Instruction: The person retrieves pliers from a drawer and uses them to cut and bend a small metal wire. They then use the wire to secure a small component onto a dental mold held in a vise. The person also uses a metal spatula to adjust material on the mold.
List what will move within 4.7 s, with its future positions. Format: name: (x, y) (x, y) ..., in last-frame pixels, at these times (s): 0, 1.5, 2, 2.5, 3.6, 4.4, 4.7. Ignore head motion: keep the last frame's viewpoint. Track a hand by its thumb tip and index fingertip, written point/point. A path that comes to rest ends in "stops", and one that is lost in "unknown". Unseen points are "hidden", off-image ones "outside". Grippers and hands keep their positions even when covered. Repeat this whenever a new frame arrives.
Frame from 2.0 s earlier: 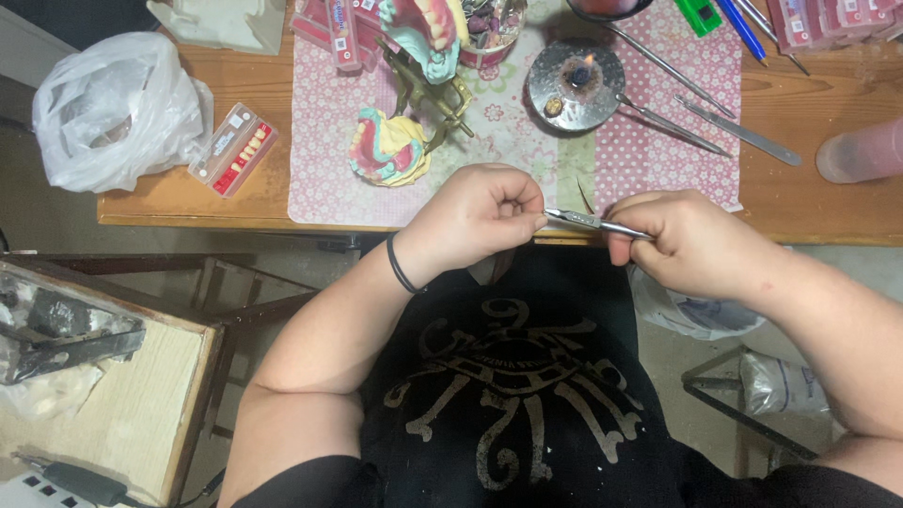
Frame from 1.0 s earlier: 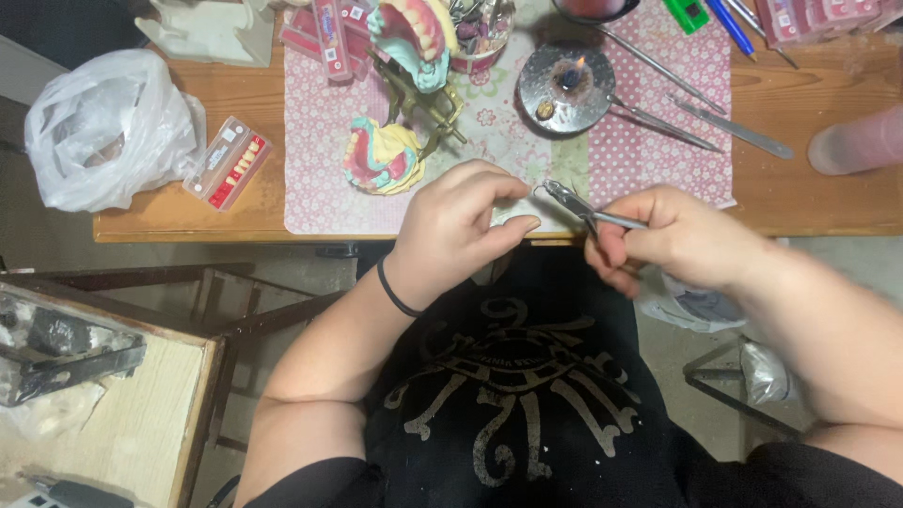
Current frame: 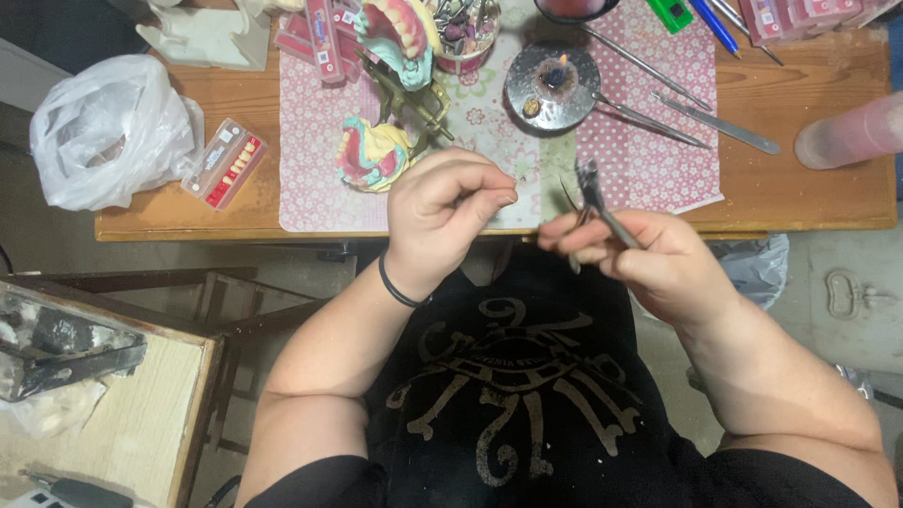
steel wire-bending pliers: (601, 209) (689, 186) (727, 206) (744, 258) (739, 308) (738, 315) (737, 316)
wooden tool drawer: hidden (598, 240) (598, 240) (639, 244) (642, 333) stops
left hand: (511, 190)/(510, 181) (605, 293)/(598, 275) (636, 314)/(645, 275) (634, 300)/(634, 253) (555, 302)/(544, 304) (559, 267)/(566, 267) (559, 271)/(568, 270)
right hand: (598, 271)/(560, 245) (687, 237)/(658, 233) (718, 257)/(692, 247) (738, 311)/(708, 299) (717, 348)/(702, 342) stops

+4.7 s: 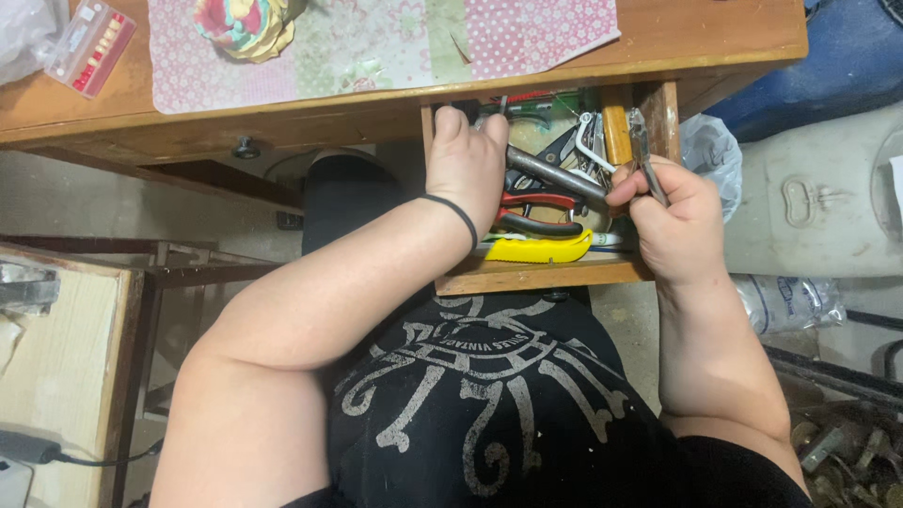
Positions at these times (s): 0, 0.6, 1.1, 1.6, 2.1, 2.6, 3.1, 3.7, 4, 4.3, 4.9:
steel wire-bending pliers: (645, 158) (640, 160) (643, 160) (640, 168) (640, 172) (636, 173) (638, 175) (633, 168) (609, 156) (605, 144) (601, 87)
steel pliers with spring handles: hidden hidden hidden hidden hidden hidden hidden (461, 154) (483, 154) (467, 134) (501, 167)
metal-handled hammer: (545, 171) (542, 173) (557, 148) stops
left hand: (475, 154)/(485, 152) (471, 148)/(483, 140) (495, 127)/(504, 131) (475, 152)/(469, 154) (474, 144)/(476, 161) (467, 147)/(470, 160) (460, 155)/(456, 161) (443, 171)/(409, 184) (450, 218)/(450, 221) (447, 217)/(448, 223) (473, 228)/(468, 226)
right hand: (636, 204)/(611, 200) (636, 208)/(610, 204) (637, 208)/(610, 204) (638, 208)/(608, 206) (637, 208)/(609, 208) (638, 209)/(608, 210) (636, 209)/(608, 211) (632, 210)/(606, 211) (626, 207)/(592, 207) (627, 194)/(592, 194) (604, 151)/(571, 151)

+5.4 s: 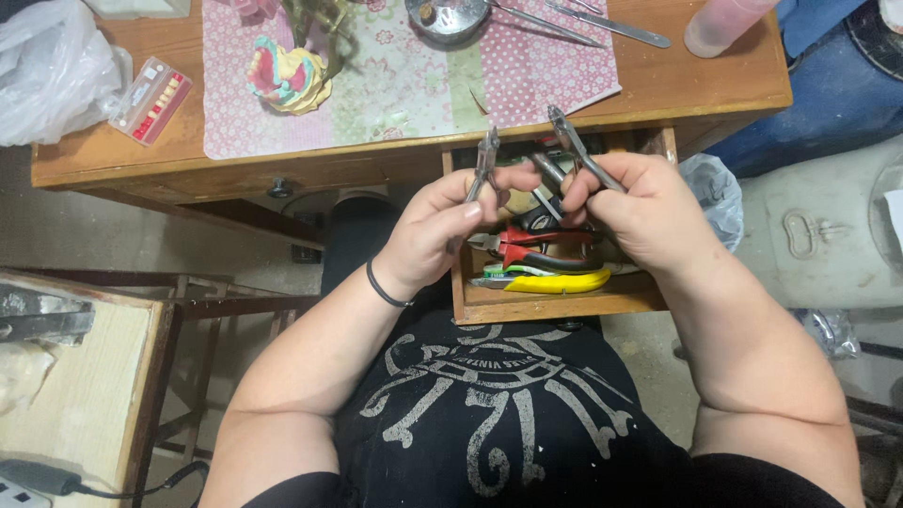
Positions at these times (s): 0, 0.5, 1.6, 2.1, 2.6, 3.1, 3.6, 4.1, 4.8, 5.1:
steel wire-bending pliers: (581, 150) (586, 176) (572, 200) (573, 217) (572, 214) (559, 181) (561, 170) (575, 192) (567, 195) (563, 204)
small bent metal wire: (552, 106) (542, 139) (528, 172) (523, 193) (524, 188) (529, 144) (525, 138) (529, 169) (522, 179) (519, 175)
steel pliers with spring handles: (484, 167) (499, 185) (499, 192) (492, 202) (496, 200) (505, 183) (495, 171) (494, 178) (488, 195) (487, 192)
left hand: (483, 207)/(494, 219) (499, 208)/(501, 189) (491, 208)/(482, 205) (488, 215)/(478, 212) (495, 212)/(480, 211) (506, 199)/(517, 211) (497, 191)/(506, 190) (492, 198)/(482, 192) (488, 207)/(482, 210) (488, 206)/(483, 211)
right hand: (593, 208)/(565, 208) (620, 225)/(584, 234) (606, 244)/(564, 251) (610, 264)/(548, 252) (613, 254)/(573, 265) (580, 225)/(548, 234) (586, 209)/(563, 225) (612, 218)/(599, 240) (606, 237)/(561, 246) (600, 249)/(544, 248)

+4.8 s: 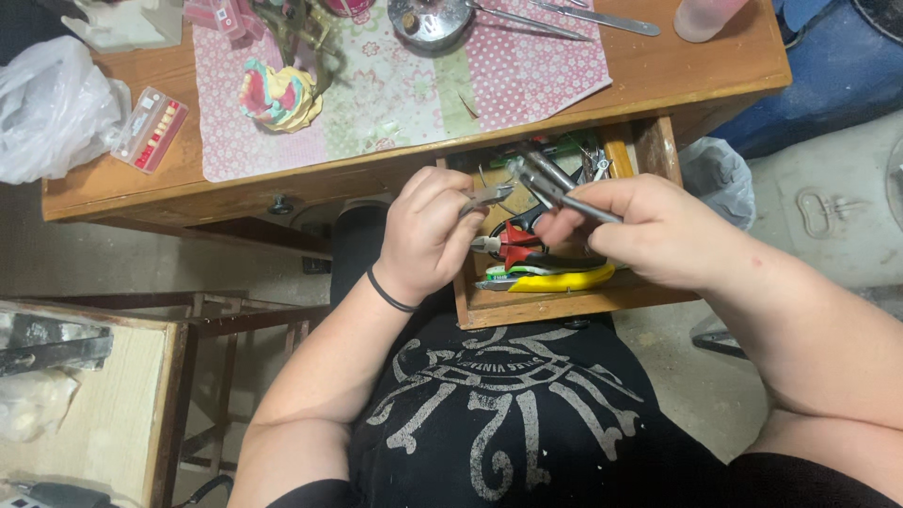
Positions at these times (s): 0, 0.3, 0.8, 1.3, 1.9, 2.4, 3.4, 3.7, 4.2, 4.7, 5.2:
steel wire-bending pliers: (559, 195) (555, 204) (550, 194) (545, 176) (544, 166) (598, 186) (579, 164) (616, 110) outside outside outside
small bent metal wire: (512, 182) (508, 178) (507, 166) (507, 142) (512, 127) (513, 147) (516, 190) (491, 173) (398, 118) (249, 128) (267, 120)
steel pliers with spring handles: (480, 200) (478, 197) (482, 192) (486, 181) (492, 174) (513, 196) hidden hidden hidden hidden hidden
left hand: (479, 212)/(475, 215) (479, 212)/(475, 216) (484, 205)/(483, 214) (489, 196)/(499, 213) (495, 196)/(513, 211) (544, 227)/(510, 236) (513, 186)/(509, 189) (485, 172)/(488, 173) (390, 125)/(389, 128) (245, 131)/(247, 139) (249, 123)/(249, 119)
right hand: (601, 234)/(556, 246) (595, 247)/(539, 250) (587, 231)/(552, 246) (570, 212)/(543, 227) (562, 194)/(536, 211) (628, 214)/(608, 232) (612, 209)/(557, 195) (612, 169)/(590, 134) (574, 1)/outside outside (284, 116)/(288, 116)

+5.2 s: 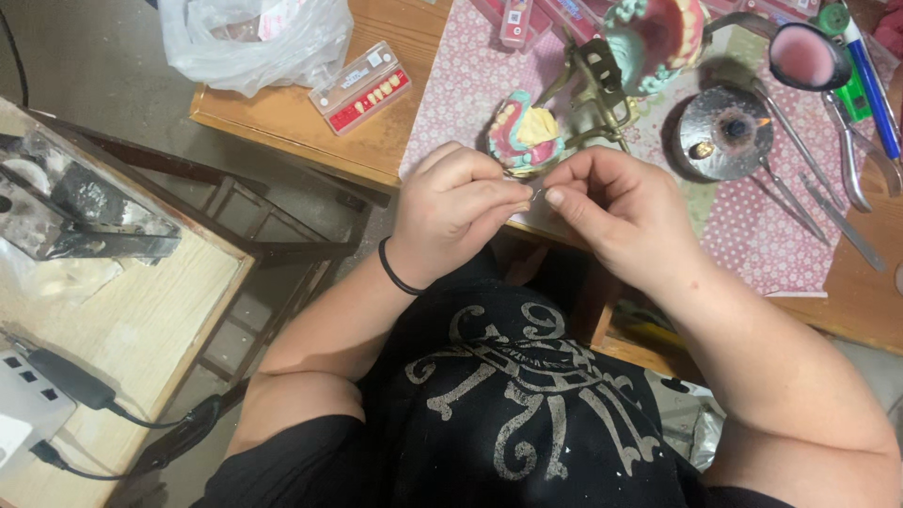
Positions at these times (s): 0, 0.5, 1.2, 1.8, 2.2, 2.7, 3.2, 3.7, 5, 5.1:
small bent metal wire: (536, 193) (537, 165) (531, 163) hidden hidden hidden hidden (533, 151) hidden hidden
thin metal wax spatula: (794, 205) (794, 205) (794, 205) (794, 205) (794, 205) (794, 205) (794, 205) (794, 205) outside outside
left hand: (525, 196)/(527, 192) (510, 160)/(505, 142) (516, 162)/(519, 148) (514, 165)/(519, 146) (515, 164)/(519, 144) (516, 165)/(519, 146) (514, 163)/(522, 145) (514, 162)/(521, 146) (519, 158)/(529, 144) (519, 158)/(529, 144)
right hand: (549, 193)/(548, 190) (545, 164)/(546, 161) (544, 156)/(546, 138) (542, 172)/(538, 149) (541, 169)/(540, 150) (544, 172)/(540, 150) (547, 172)/(545, 151) (557, 175)/(550, 137) outside outside

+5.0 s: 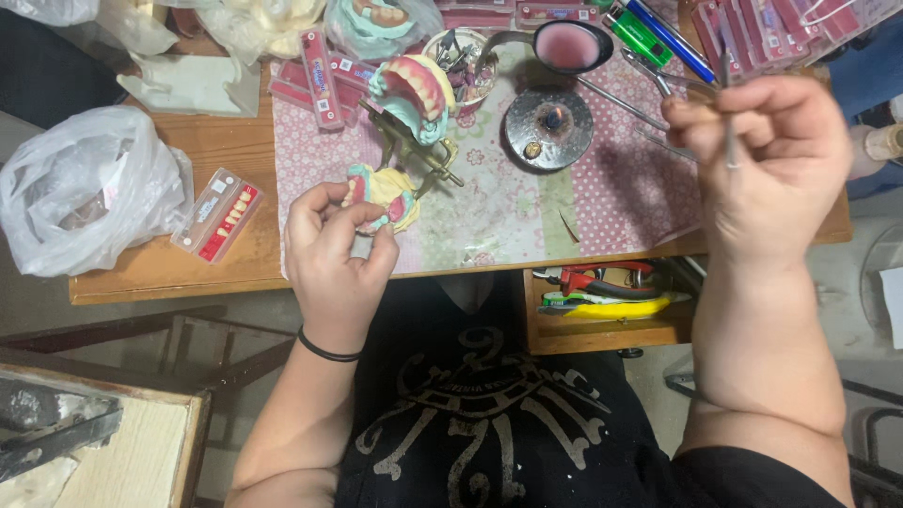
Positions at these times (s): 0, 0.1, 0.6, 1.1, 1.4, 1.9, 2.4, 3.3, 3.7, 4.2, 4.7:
thin metal wax spatula: (728, 106) (767, 90) (672, 79) (667, 87) (670, 118) (641, 120) (590, 181) (439, 253) (460, 249) (651, 121) (650, 121)
right hand: (696, 121)/(728, 92) (733, 82)/(732, 69) (682, 69)/(669, 67) (687, 90)/(673, 77) (680, 117)/(669, 109) (652, 123)/(643, 115) (599, 181)/(586, 173) (439, 268)/(427, 260) (464, 258)/(449, 249) (664, 116)/(651, 115) (664, 116)/(647, 115)

